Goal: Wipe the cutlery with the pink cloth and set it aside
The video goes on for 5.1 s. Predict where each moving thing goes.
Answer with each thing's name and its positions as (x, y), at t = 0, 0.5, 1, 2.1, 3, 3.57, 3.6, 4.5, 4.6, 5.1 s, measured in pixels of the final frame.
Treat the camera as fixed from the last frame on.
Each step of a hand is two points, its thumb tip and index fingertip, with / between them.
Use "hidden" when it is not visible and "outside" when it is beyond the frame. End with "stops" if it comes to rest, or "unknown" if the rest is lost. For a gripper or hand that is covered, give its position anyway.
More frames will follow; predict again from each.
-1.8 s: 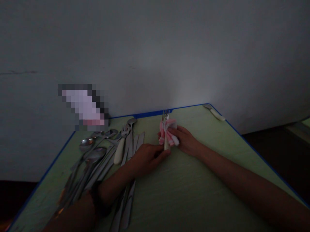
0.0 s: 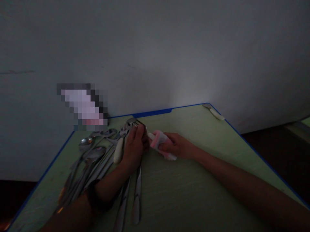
fork with cream handle: (150, 135) (145, 132) (139, 128) (164, 133) (164, 130) stops
pink and white cloth: (161, 142) (161, 140) (161, 137) (172, 125) stops
left hand: (144, 127)/(146, 136) (143, 126)/(141, 134) (152, 131)/(151, 133) (163, 143)/(167, 142) (162, 143)/(164, 147) (162, 142)/(165, 146) (163, 143)/(165, 146) (164, 143)/(165, 144) (165, 143)/(166, 144) (166, 145)/(167, 142)
right hand: (159, 149)/(156, 145) (159, 145)/(159, 146) (161, 138)/(160, 142) (178, 118)/(170, 119) (178, 118)/(169, 117) (175, 119)/(167, 119) stops

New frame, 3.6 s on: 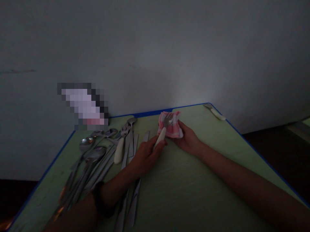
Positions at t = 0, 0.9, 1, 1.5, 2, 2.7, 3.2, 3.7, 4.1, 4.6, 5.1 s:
left hand: (164, 143)/(165, 146) (165, 143)/(166, 144) (166, 143)/(166, 144) (167, 145)/(168, 142) (166, 145)/(167, 143) (167, 146)/(167, 148) (167, 147)/(168, 147) (167, 147)/(167, 150) (168, 147)/(167, 151) (168, 148)/(166, 153) (168, 149)/(166, 153)
right hand: (175, 119)/(167, 119) (176, 120)/(169, 120) (176, 120)/(169, 120) (175, 120)/(169, 121) (176, 120)/(169, 121) (179, 116)/(169, 118) (170, 126)/(168, 122) (175, 127)/(174, 126) (176, 126)/(174, 125) (171, 125)/(170, 123) (170, 129)/(169, 125)

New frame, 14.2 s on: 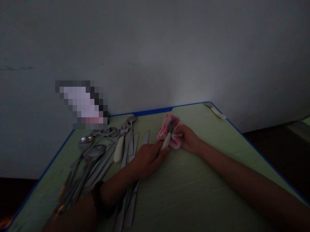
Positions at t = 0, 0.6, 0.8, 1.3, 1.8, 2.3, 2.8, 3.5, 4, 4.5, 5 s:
fork with cream handle: (169, 134) (169, 134) (169, 134) (169, 134) (168, 132) (166, 133) (168, 135) (162, 141) (164, 138) stops
pink and white cloth: (170, 130) (170, 130) (171, 130) (171, 130) (172, 127) (168, 125) (171, 123) (165, 129) stops
right hand: (175, 133)/(172, 130) (175, 133)/(173, 130) (175, 133)/(173, 130) (175, 133)/(173, 131) (180, 121)/(174, 123) (171, 127)/(170, 125) (175, 119)/(171, 125) (164, 129)/(164, 131) (167, 128)/(165, 130) stops

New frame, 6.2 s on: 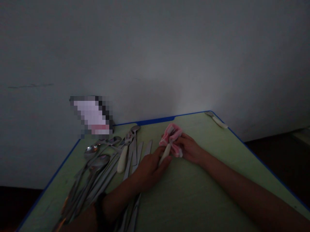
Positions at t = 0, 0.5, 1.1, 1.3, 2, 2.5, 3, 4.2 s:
fork with cream handle: (169, 145) (169, 144) (169, 145) (169, 145) (171, 144) (174, 139) (175, 142) (175, 143)
pink and white cloth: (171, 139) (172, 136) (171, 137) (171, 137) (174, 135) stops
left hand: (170, 158)/(171, 152) (171, 160)/(170, 148) (170, 162)/(170, 150) (170, 161)/(169, 151) (171, 159)/(171, 159) (171, 159)/(168, 166) (173, 164)/(167, 171) (173, 165)/(170, 169)
right hand: (172, 142)/(170, 138) (173, 136)/(171, 137) (171, 140)/(169, 138) (170, 138)/(168, 138) (178, 127)/(173, 138) (179, 126)/(173, 131) (177, 127)/(171, 133) (177, 127)/(171, 133)

